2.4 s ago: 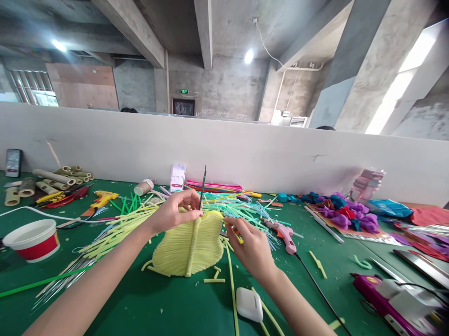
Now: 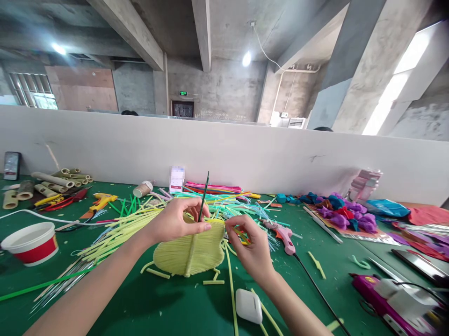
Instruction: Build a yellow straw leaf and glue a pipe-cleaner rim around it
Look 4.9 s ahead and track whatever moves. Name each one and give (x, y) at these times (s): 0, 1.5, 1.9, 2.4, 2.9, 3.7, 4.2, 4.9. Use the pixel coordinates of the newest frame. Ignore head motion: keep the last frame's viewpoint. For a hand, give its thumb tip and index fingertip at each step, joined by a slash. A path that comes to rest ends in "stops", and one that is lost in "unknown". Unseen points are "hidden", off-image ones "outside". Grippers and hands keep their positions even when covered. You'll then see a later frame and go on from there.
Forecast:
left hand: (211, 226)/(207, 218) (209, 223)/(204, 223) (209, 223)/(203, 222) (208, 223)/(203, 222) (205, 225)/(202, 221) (192, 206)/(201, 221) (201, 207)/(194, 208) (201, 211)/(195, 212)

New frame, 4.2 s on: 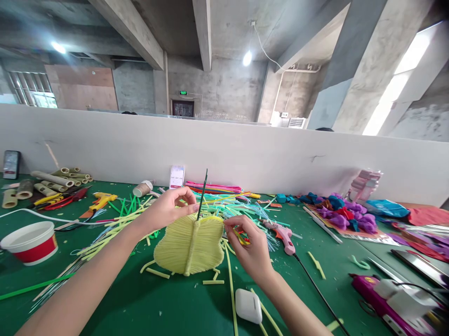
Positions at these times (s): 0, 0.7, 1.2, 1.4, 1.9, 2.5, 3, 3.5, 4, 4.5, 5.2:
left hand: (201, 207)/(194, 208) (201, 210)/(195, 212) (200, 211)/(198, 212) (200, 211)/(198, 210) (199, 211)/(197, 207) (199, 201)/(199, 205) (199, 206)/(194, 207) (199, 204)/(193, 210) (183, 179)/(182, 188) (178, 180)/(174, 188) (165, 183)/(161, 192)

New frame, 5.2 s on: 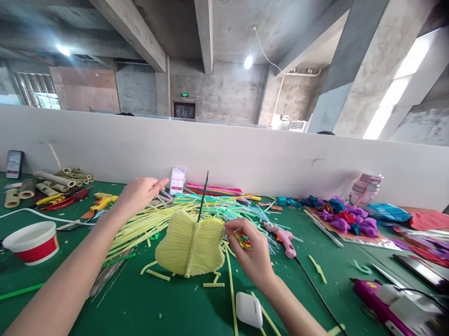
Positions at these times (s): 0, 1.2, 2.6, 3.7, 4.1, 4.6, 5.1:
yellow pipe cleaner rim: (223, 222) (223, 223) (222, 227) (221, 225) (220, 228) (225, 232) (220, 228)
left hand: (167, 185)/(162, 194) (211, 223)/(207, 224) (216, 225)/(210, 226) stops
right hand: (230, 232)/(226, 230) (230, 232)/(225, 230) (229, 235)/(224, 233) (227, 233)/(223, 231) (227, 235)/(222, 232) (222, 236)/(221, 231) (225, 233)/(221, 233)

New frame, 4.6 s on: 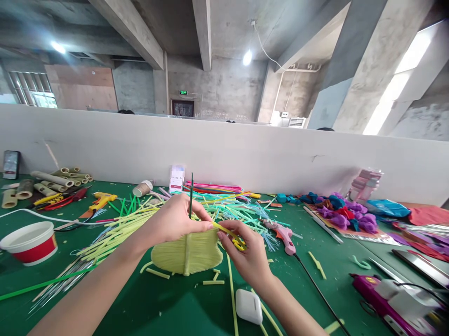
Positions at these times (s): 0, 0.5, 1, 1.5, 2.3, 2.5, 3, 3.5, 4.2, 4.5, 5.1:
yellow straw leaf with green stem: (187, 248) (187, 249) (187, 250) (186, 250) (192, 239) (198, 242) (200, 245) (210, 230) stops
yellow pipe cleaner rim: (224, 230) (219, 226) (219, 227) (218, 227) (236, 216) (246, 221) (247, 219) (252, 201) (255, 194) (265, 196) (278, 208)
left hand: (212, 225)/(209, 226) (212, 225)/(208, 224) (216, 229)/(212, 227) (214, 226)/(212, 227) (206, 210)/(201, 214) (208, 209)/(204, 212) (193, 217)/(201, 200) (179, 180)/(175, 184) (199, 205)/(198, 209) (202, 207)/(202, 211) (204, 207)/(205, 210)
right hand: (221, 234)/(220, 229) (224, 231)/(220, 231) (223, 233)/(219, 234) (223, 233)/(219, 234) (222, 240)/(222, 227) (216, 237)/(219, 220) (220, 232)/(218, 236) (224, 212)/(222, 218) (210, 205)/(208, 207) (210, 206)/(208, 209) (207, 208)/(201, 207)

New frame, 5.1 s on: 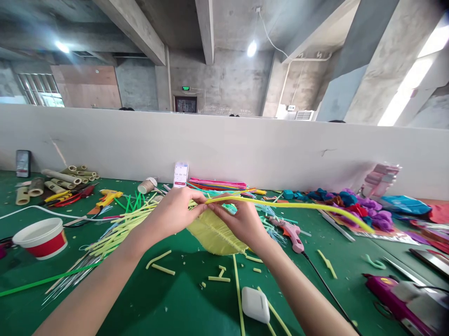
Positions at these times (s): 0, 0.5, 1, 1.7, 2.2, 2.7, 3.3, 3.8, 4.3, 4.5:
yellow pipe cleaner rim: (288, 205) (277, 198) (282, 203) (242, 183) (242, 185) (238, 183) (233, 182) (241, 183) (247, 191) (253, 192)
pink hot glue gun: (291, 231) (291, 231) (291, 231) (291, 231) (293, 232) (299, 193) (281, 204) (279, 206) (281, 211) (285, 215)
teal pipe cleaner: hidden hidden hidden hidden hidden hidden (244, 184) (270, 188) (282, 206) (294, 203)
left hand: (208, 205)/(209, 208) (207, 204)/(207, 203) (203, 201)/(202, 206) (198, 200)/(197, 202) (197, 200)/(195, 204) stops
right hand: (211, 206)/(206, 205) (217, 203)/(212, 205) (220, 199)/(215, 199) (273, 209)/(270, 211) (281, 232)/(289, 234) (288, 198)/(297, 200) (271, 204)/(277, 216) (269, 208)/(282, 217) (274, 211)/(280, 222) (277, 212)/(279, 228)

